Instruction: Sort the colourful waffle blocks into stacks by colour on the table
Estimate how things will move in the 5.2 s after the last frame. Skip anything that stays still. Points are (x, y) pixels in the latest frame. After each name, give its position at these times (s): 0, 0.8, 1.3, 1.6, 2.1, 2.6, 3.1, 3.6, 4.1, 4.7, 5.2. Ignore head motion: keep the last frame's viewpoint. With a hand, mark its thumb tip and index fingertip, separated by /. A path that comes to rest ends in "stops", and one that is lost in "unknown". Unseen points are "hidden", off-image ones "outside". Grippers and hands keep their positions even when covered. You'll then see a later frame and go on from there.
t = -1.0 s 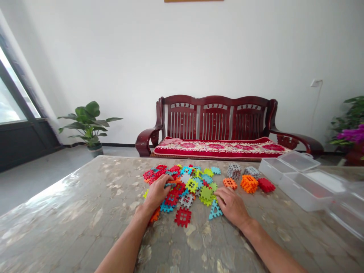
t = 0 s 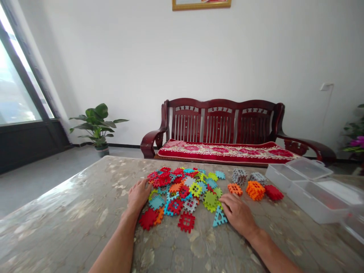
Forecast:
orange window waffle block: (159, 216) (159, 216) (159, 216) (157, 218) (173, 199) (207, 190) (211, 194) (211, 196) (211, 196) (210, 199) (211, 196)
right hand: (224, 203)/(218, 202) (187, 188)/(184, 185) (153, 228)/(160, 216) (155, 222)/(161, 210) (175, 205)/(173, 193) (214, 194)/(211, 181) (211, 199)/(209, 183) stops

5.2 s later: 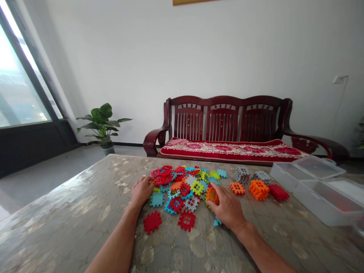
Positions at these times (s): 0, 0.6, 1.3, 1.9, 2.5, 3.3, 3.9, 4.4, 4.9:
orange window waffle block: (212, 195) (219, 191) (248, 178) (261, 184) stops
right hand: (211, 201)/(210, 184) (220, 197)/(217, 180) (247, 181)/(244, 170) (265, 189)/(257, 177) (254, 185)/(259, 173) (253, 186)/(258, 175) (216, 196)/(214, 185) (212, 202)/(206, 189) (217, 199)/(212, 186)

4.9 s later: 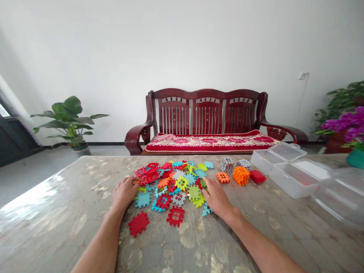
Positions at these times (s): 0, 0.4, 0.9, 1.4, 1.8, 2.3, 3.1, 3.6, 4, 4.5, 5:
left hand: (136, 184)/(139, 180) (139, 182)/(142, 183) (134, 173)/(139, 175) (154, 163)/(155, 163) (153, 162)/(151, 171) (185, 158)/(186, 158) (214, 166)/(216, 164) (202, 161)/(203, 164) (136, 165)/(138, 162) (138, 174)/(138, 172) (139, 176)/(140, 176)
right hand: (205, 190)/(200, 178) (205, 184)/(201, 177) (205, 183)/(200, 179) (203, 182)/(199, 177) (201, 182)/(197, 180) (201, 181)/(198, 182) (201, 181)/(198, 183) (205, 178)/(200, 182) (206, 182)/(201, 180) stops

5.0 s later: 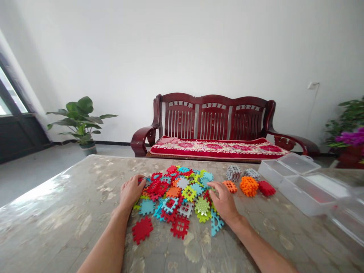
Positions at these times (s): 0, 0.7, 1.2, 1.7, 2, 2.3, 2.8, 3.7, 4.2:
solid orange waffle block: (173, 192) (173, 192) (173, 192) (173, 192) (173, 192) (171, 192) (207, 179) (226, 183) (229, 184)
right hand: (212, 191)/(206, 185) (188, 201)/(188, 187) (204, 189)/(205, 174) (201, 190)/(198, 180) (180, 194)/(177, 188) (168, 195)/(172, 191) (206, 182)/(207, 167) (223, 186)/(221, 175) (194, 198)/(191, 188)

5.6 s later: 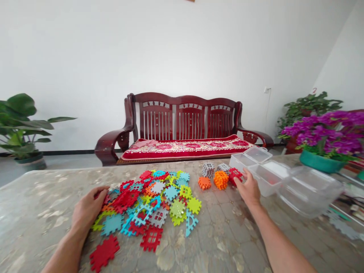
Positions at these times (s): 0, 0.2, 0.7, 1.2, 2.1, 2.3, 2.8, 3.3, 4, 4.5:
red waffle block: (235, 174) (236, 177) (235, 178) (234, 179) stops
right hand: (236, 177)/(244, 169) (237, 179)/(244, 171) (232, 179)/(240, 173) (232, 183)/(239, 176) (231, 184)/(239, 176) (235, 185)/(241, 175) (197, 199)/(193, 192) (187, 205)/(181, 198) (144, 230)/(144, 217) (132, 238)/(148, 219)

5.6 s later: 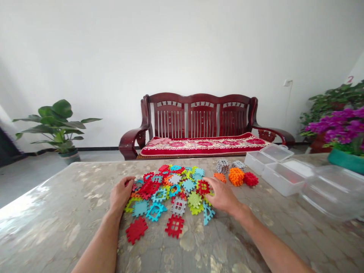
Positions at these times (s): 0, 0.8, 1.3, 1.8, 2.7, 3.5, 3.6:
red arch waffle block: (203, 187) (214, 194) (254, 174) (251, 177) stops
right hand: (208, 194)/(201, 180) (214, 198)/(211, 181) (251, 174)/(260, 165) (247, 179)/(256, 168) (207, 196)/(200, 196) (198, 201)/(191, 197) (188, 213)/(185, 208)

